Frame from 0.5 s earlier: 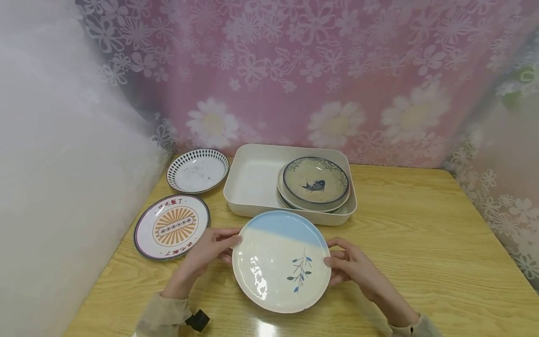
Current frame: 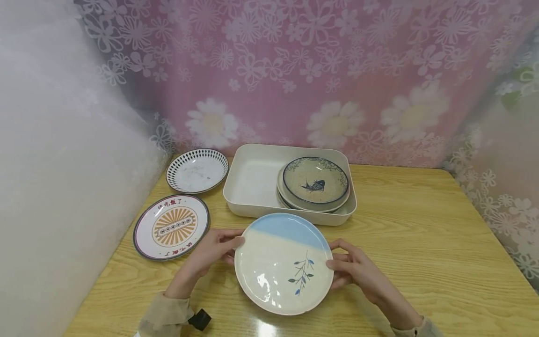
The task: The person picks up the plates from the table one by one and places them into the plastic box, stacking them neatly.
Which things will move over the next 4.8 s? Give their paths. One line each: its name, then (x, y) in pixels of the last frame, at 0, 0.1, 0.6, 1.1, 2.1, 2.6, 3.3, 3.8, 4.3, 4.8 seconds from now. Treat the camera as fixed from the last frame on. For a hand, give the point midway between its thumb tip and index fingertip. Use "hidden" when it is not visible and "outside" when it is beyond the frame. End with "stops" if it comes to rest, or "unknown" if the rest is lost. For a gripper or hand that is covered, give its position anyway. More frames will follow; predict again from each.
blue and cream plate with leaf sprig: (284, 263) (285, 263) (289, 256) (295, 238) (319, 175) (321, 175) (320, 178) (322, 179) (321, 179) (316, 178)
left hand: (251, 235) (251, 235) (254, 227) (252, 217) (253, 223) (253, 224) (252, 226) stops
right hand: (330, 257) (331, 256) (336, 248) (343, 232) (361, 184) (360, 183) (359, 186) (360, 187) (359, 188) (355, 186)

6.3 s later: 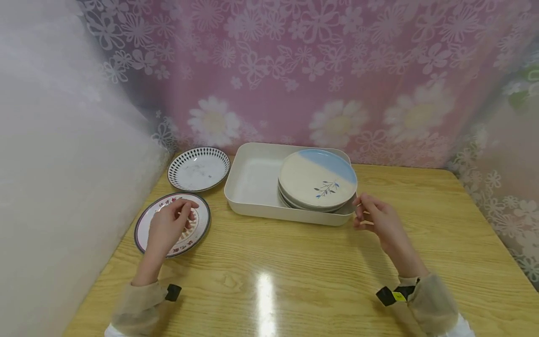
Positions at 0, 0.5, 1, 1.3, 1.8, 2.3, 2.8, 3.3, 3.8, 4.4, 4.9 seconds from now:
plate with orange sunburst and red characters: (173, 225) (173, 225) (173, 225) (173, 225) (173, 225) (171, 226) (168, 224) (184, 216) (213, 212) (256, 218) (280, 240)
left hand: (201, 205) (146, 215) (144, 230) (146, 234) (148, 239) (147, 240) (143, 237) (158, 228) (185, 217) (226, 212) (248, 226)
right hand: (361, 201) (348, 208) (340, 214) (337, 217) (336, 221) (337, 222) (335, 222) (334, 222) (331, 221) (324, 218) (330, 228)

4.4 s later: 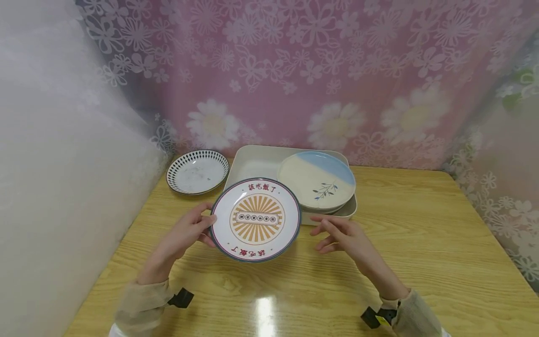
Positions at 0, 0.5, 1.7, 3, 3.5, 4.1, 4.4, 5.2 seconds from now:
plate with orange sunburst and red characters: (255, 219) (279, 241) (285, 252) (299, 211) (315, 180) (321, 174) stops
left hand: (225, 213) (247, 227) (255, 234) (256, 210) (254, 216) stops
right hand: (323, 219) (328, 229) (329, 244) (344, 212) (355, 188) (358, 183) stops

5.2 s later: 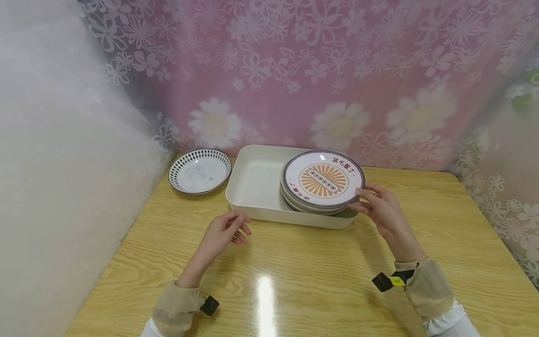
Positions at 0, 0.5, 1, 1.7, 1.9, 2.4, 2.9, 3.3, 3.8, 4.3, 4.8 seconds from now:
left hand: (253, 220) (255, 220) (256, 221) (252, 220) (245, 215) (212, 193) (198, 188) (194, 187) (192, 186) (188, 189) (185, 186)
right hand: (361, 186) (363, 184) (365, 184) (371, 186) (374, 191) (363, 200) (352, 210) (338, 222) (334, 227) (335, 230) (336, 231)

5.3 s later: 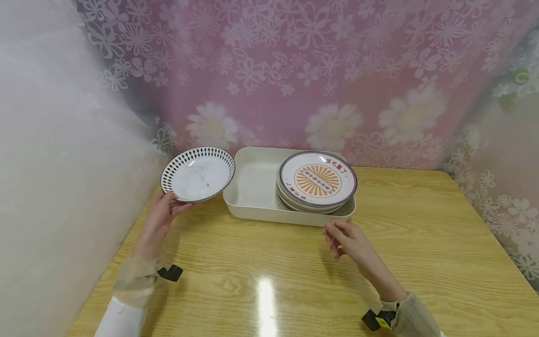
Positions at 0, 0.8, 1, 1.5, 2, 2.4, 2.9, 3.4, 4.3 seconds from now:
white plate with black diamond rim: (198, 174) (220, 196) (227, 203) (248, 227) (268, 245) (275, 256) (278, 260) (280, 260) (288, 251)
left hand: (183, 190) (197, 208) (202, 212) (219, 228) (235, 238) (244, 245) (247, 246) (248, 245) (254, 236)
right hand: (330, 230) (326, 230) (323, 228) (317, 229) (317, 230) (319, 245) (322, 252) (325, 255) (335, 245)

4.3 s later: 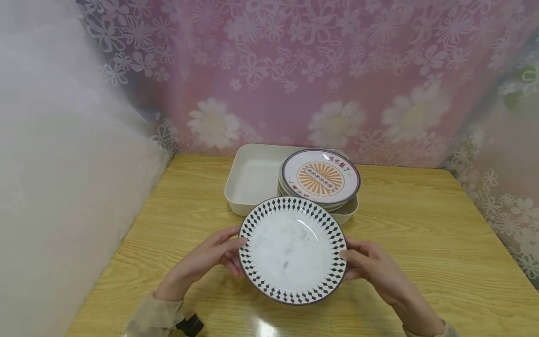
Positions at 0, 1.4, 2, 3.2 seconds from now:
white plate with black diamond rim: (292, 250) (327, 172) (326, 171) (322, 172)
right hand: (339, 244) (369, 183) (365, 179) (359, 177)

